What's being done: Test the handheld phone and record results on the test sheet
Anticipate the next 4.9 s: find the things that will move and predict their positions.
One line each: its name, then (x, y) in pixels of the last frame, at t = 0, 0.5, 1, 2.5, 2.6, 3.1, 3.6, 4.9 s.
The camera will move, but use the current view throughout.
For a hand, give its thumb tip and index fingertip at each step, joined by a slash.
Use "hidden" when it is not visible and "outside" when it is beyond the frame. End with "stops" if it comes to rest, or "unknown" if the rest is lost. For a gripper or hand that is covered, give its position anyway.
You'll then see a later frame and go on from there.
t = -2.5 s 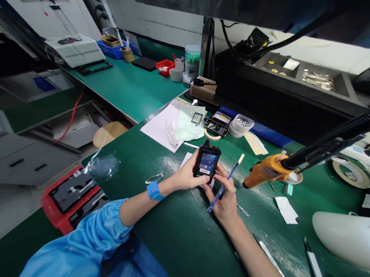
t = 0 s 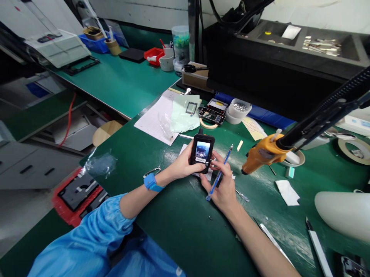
left hand: (207, 167)/(206, 137) (205, 163)/(208, 138) (206, 158)/(212, 140) (208, 153)/(209, 139) (206, 148)/(209, 139) (210, 161)/(209, 142) (210, 159)/(211, 141) (210, 163)/(210, 143)

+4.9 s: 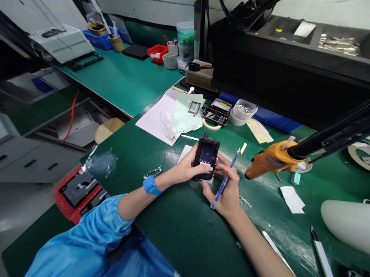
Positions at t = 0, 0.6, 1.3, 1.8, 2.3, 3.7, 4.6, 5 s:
black rugged handheld phone: (206, 158) (205, 158) (193, 145) (195, 147) stops
blue ballpoint pen: (225, 179) (225, 180) (233, 184) (236, 188) (227, 188) (222, 195) stops
left hand: (212, 167)/(213, 145) (206, 149)/(212, 144) (193, 131)/(200, 138) (195, 133)/(200, 137) (197, 134)/(201, 140) (199, 134)/(201, 142) stops
right hand: (202, 180)/(217, 164) (203, 180)/(216, 164) (227, 172)/(216, 166) (215, 168)/(212, 175) (205, 171)/(206, 178) (204, 177)/(203, 183) stops

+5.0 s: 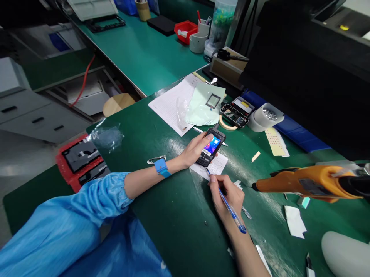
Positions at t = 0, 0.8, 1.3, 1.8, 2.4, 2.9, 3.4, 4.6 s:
blue ballpoint pen: (226, 202) (229, 199) (231, 198) (231, 199) (235, 202) (227, 203) (228, 202) (229, 205)
left hand: (220, 133)/(214, 141) (221, 135)/(220, 142) (221, 135)/(220, 141) (222, 134)/(220, 142) (221, 132)/(220, 141) (220, 134)/(222, 142) (218, 127)/(221, 144) (217, 127)/(221, 147)

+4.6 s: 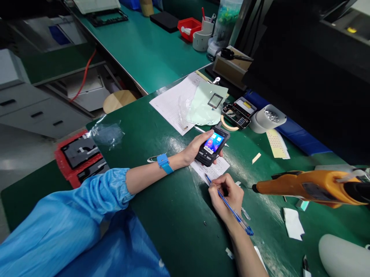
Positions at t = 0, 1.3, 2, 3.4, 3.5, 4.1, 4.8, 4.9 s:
black rugged handheld phone: (212, 146) (213, 150) (209, 141) (219, 160) (219, 160) (218, 159) stops
blue ballpoint pen: (229, 206) (241, 200) (234, 197) stops
left hand: (220, 127)/(222, 148) (220, 134)/(222, 141) (211, 125)/(217, 133) (220, 158)/(229, 146) (220, 159)/(230, 146) (219, 156)/(229, 145) (224, 161)/(228, 141) (222, 160)/(228, 143)
right hand: (212, 183)/(212, 187) (240, 182)/(231, 175) (227, 177)/(222, 177) (219, 178)/(226, 179) (219, 178)/(225, 179) (219, 178)/(224, 180) (220, 178)/(228, 179) (220, 178)/(228, 179)

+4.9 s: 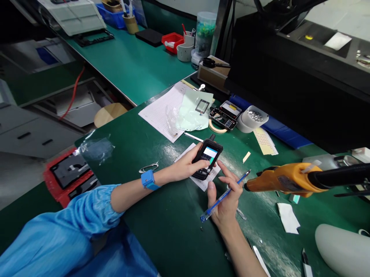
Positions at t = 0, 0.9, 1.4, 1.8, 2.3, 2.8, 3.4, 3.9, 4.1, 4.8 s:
black rugged handheld phone: (207, 159) (197, 146) (196, 146) (194, 143) (185, 133) (189, 141) (188, 137) stops
blue ballpoint pen: (225, 195) (229, 188) (237, 199) (221, 196) (216, 201) (234, 203) (218, 168) stops
small white test sheet: (195, 165) (195, 165) (195, 165) (191, 174) (192, 176) stops
left hand: (211, 162)/(216, 144) (204, 140)/(201, 137) (203, 135)/(201, 137) (199, 128)/(199, 137) (184, 116)/(195, 126) (192, 119)/(200, 134) (187, 118)/(199, 131) (186, 117)/(197, 129) stops
right hand: (211, 180)/(217, 180) (222, 170)/(221, 172) (237, 178)/(224, 166) (211, 176)/(210, 169) (205, 179)/(203, 180) (208, 172)/(204, 178) (196, 151)/(208, 163) (196, 153)/(205, 164) stops

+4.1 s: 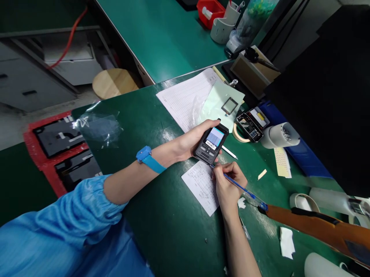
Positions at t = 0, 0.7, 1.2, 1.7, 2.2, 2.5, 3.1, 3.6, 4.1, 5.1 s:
blue ballpoint pen: (239, 186) (240, 187) (239, 187) (244, 192) (242, 188) stops
right hand: (216, 162)/(224, 176) (217, 163)/(224, 177) (217, 163)/(225, 178) (223, 164)/(229, 180) stops

